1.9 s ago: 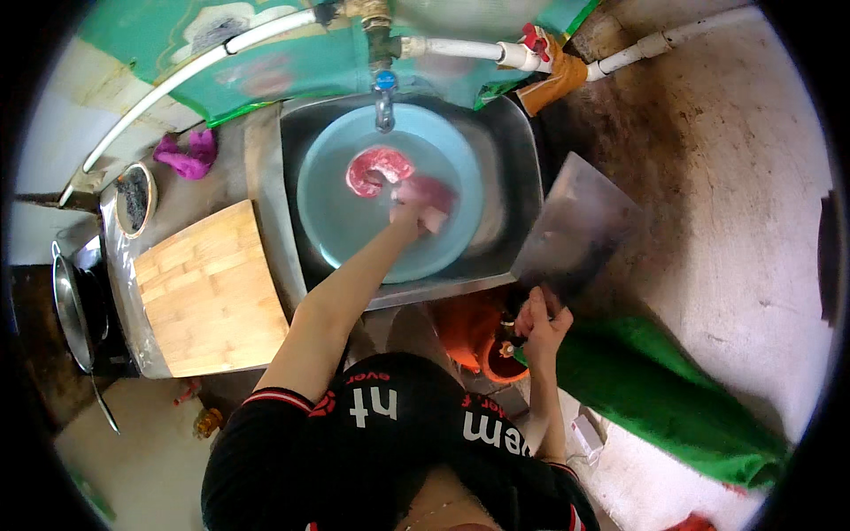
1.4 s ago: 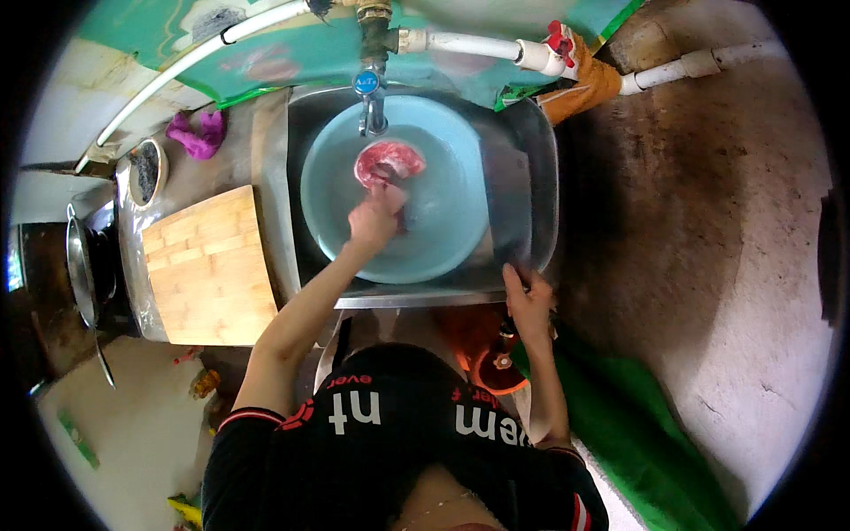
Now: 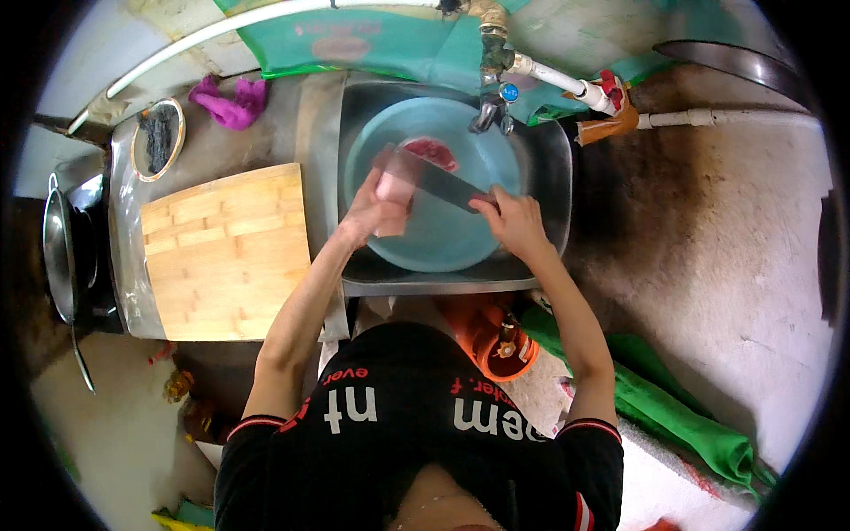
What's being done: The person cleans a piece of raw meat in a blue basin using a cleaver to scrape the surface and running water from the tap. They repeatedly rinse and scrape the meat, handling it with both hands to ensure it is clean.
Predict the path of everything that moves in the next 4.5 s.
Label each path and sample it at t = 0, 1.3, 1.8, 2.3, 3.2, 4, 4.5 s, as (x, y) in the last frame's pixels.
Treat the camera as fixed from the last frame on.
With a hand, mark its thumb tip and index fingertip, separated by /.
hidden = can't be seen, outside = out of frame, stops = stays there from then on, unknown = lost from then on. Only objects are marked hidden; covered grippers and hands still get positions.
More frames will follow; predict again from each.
steel cleaver: (432, 179) (440, 216) (442, 217) (445, 184) (414, 209) (451, 209) (505, 186)
thick chunk of pork with skin: (394, 194) (403, 202) (410, 213) (411, 222) (397, 224) (403, 226) (432, 208)
left hand: (403, 212)/(396, 162) (398, 213)/(407, 195) (400, 224)/(414, 213) (405, 229)/(412, 206) (405, 238)/(402, 188) (405, 231)/(403, 194) (430, 188)/(428, 177)
right hand: (473, 203)/(494, 202) (475, 236)/(495, 235) (480, 233)/(498, 232) (492, 219)/(512, 218) (466, 235)/(481, 239) (473, 235)/(485, 239) (524, 229)/(524, 228)

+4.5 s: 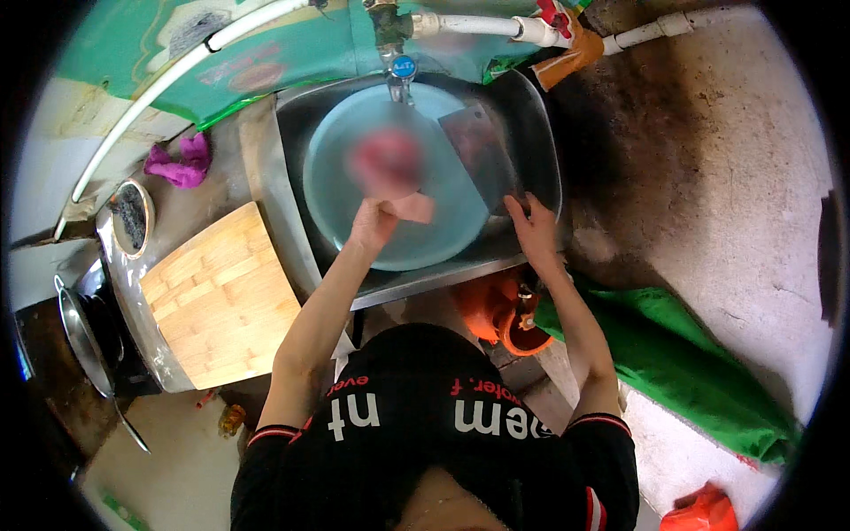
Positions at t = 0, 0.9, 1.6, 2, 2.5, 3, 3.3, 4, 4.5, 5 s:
steel cleaver: (478, 157) (432, 222) (413, 183) (412, 185) (381, 238) (410, 207) (399, 228) (402, 222) (410, 205) (412, 212)
thick chunk of pork with skin: (402, 203) (394, 196) (375, 211) (377, 213) (376, 210) (376, 223) (374, 219) (376, 209) stops
left hand: (396, 182)/(395, 169) (406, 215)/(395, 188) (387, 243)/(375, 196) (390, 244)/(377, 200) (383, 239)/(364, 190) (380, 250)/(385, 211) (377, 241)/(378, 210) (388, 236)/(379, 198) (386, 235)/(370, 198) (383, 234)/(384, 201)
right hand: (509, 199)/(511, 196) (481, 236)/(497, 232) (469, 207)/(485, 200) (469, 213)/(483, 209) (433, 248)/(455, 242) (461, 221)/(473, 216) (450, 242)/(462, 234) (449, 236)/(456, 225) stops

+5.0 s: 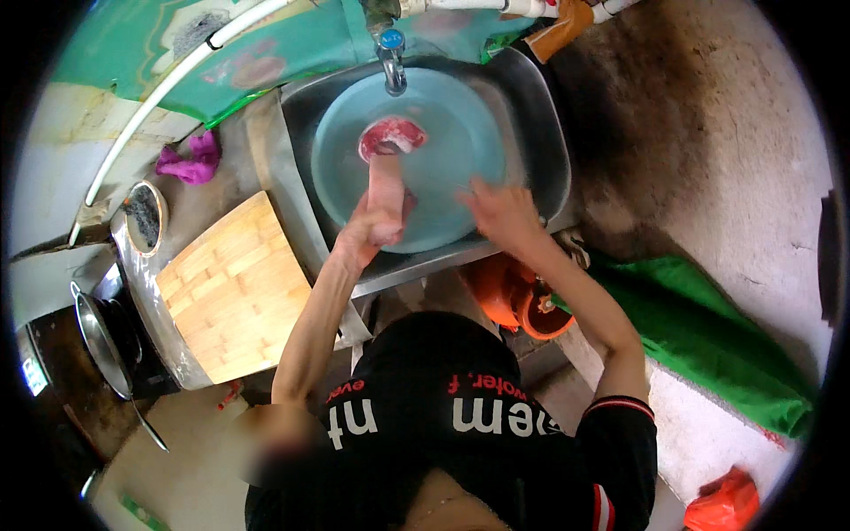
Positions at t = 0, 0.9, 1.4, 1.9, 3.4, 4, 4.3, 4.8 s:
steel cleaver: (418, 190) (398, 185) (393, 207) (412, 202) (456, 149) (416, 211) (420, 216) (430, 159)
left hand: (391, 214)/(391, 184) (410, 199)/(403, 173) (405, 209)/(396, 175) stops
right hand: (459, 211)/(464, 195) (465, 203)/(486, 195) (459, 213)/(470, 207) (462, 214)/(476, 207) (490, 186)/(508, 190) (467, 225)/(486, 222) (472, 226)/(490, 223) (492, 197)/(512, 200)

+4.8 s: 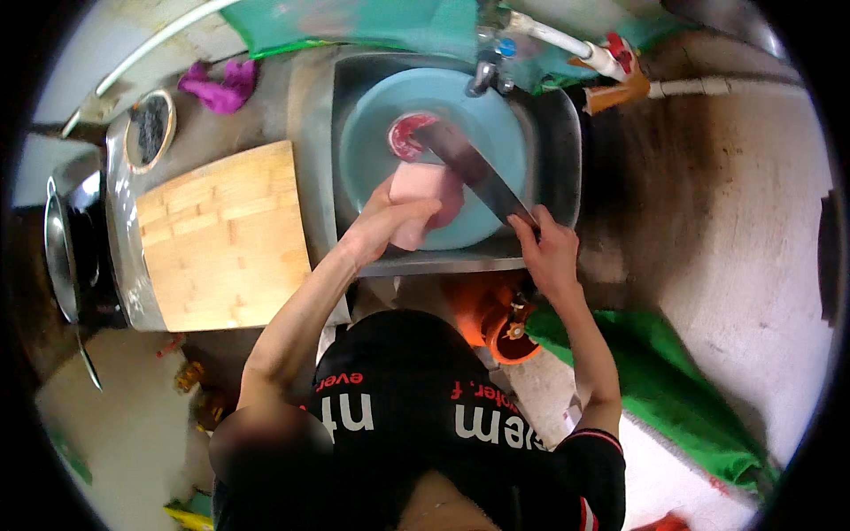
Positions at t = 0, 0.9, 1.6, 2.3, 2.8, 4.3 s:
steel cleaver: (467, 166) (375, 204) (445, 157) (419, 178) (459, 160) (385, 159)
thick chunk of pork with skin: (424, 199) (399, 179) (398, 165) (401, 170) (406, 171) hidden
left hand: (437, 207)/(432, 175) (414, 183)/(393, 153) (409, 180)/(387, 148) (408, 180)/(388, 148) (414, 185)/(396, 152) (385, 148)/(400, 137)
right hand: (516, 218)/(530, 227) (474, 228)/(488, 228) (493, 211)/(507, 218) (472, 223)/(491, 232) (500, 211)/(514, 218) (458, 207)/(443, 182)

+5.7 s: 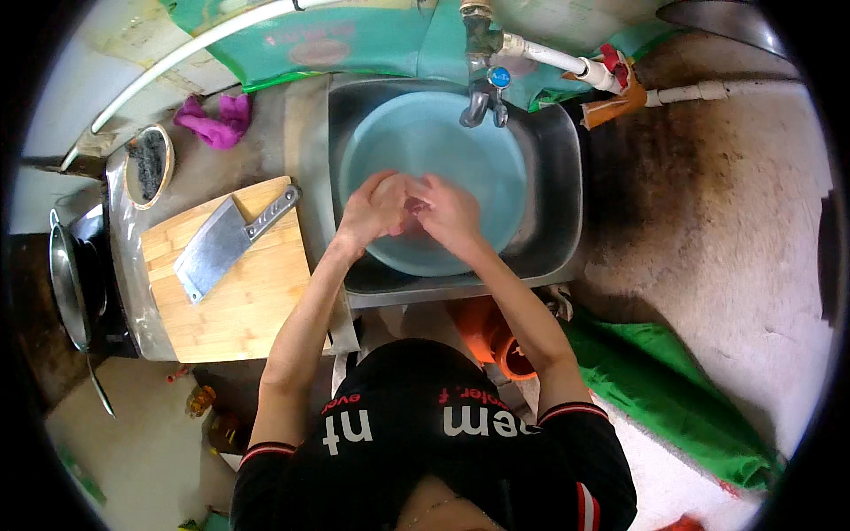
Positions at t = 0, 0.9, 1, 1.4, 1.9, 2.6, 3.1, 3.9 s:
long curved strip of pork: (409, 203) (406, 201) (406, 204) (416, 190) (421, 192) (428, 195) (435, 187) (415, 178)
left hand: (408, 213)/(397, 173) (396, 221)/(405, 181) (406, 224)/(413, 191) (414, 202)/(411, 186) (426, 234)/(402, 183) (427, 241)/(407, 187) (442, 242)/(438, 183) (398, 195)/(404, 162)
right hand: (418, 206)/(422, 183) (443, 215)/(432, 188) (448, 215)/(435, 192) (455, 196)/(458, 171) (445, 182)/(437, 178) (427, 200)/(433, 179) (441, 191)/(444, 157) (430, 184)/(434, 148)

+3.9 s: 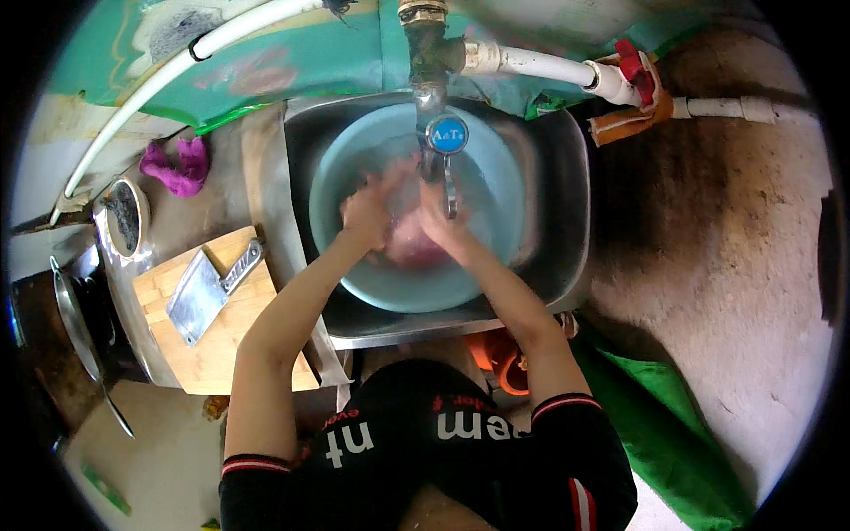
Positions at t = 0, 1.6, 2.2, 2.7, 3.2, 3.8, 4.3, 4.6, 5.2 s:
long curved strip of pork: (401, 196) (395, 215) (384, 209) (393, 239) (392, 227) (412, 205) (439, 190) (442, 189) (438, 196)
left hand: (384, 215)/(388, 178) (445, 205)/(445, 196) (415, 184)/(417, 180) (407, 198)/(390, 185) (391, 212)/(383, 201) (401, 211)/(395, 201) (397, 185)/(395, 171) (404, 168)/(395, 172) (398, 151)/(393, 160)
right hand: (421, 198)/(420, 161) (427, 177)/(441, 179) (445, 172)/(451, 171) (432, 167)/(437, 163) (387, 189)/(389, 183) (397, 179)/(399, 170) (409, 183)/(416, 184) (431, 159)/(436, 159) (417, 192)/(416, 179)

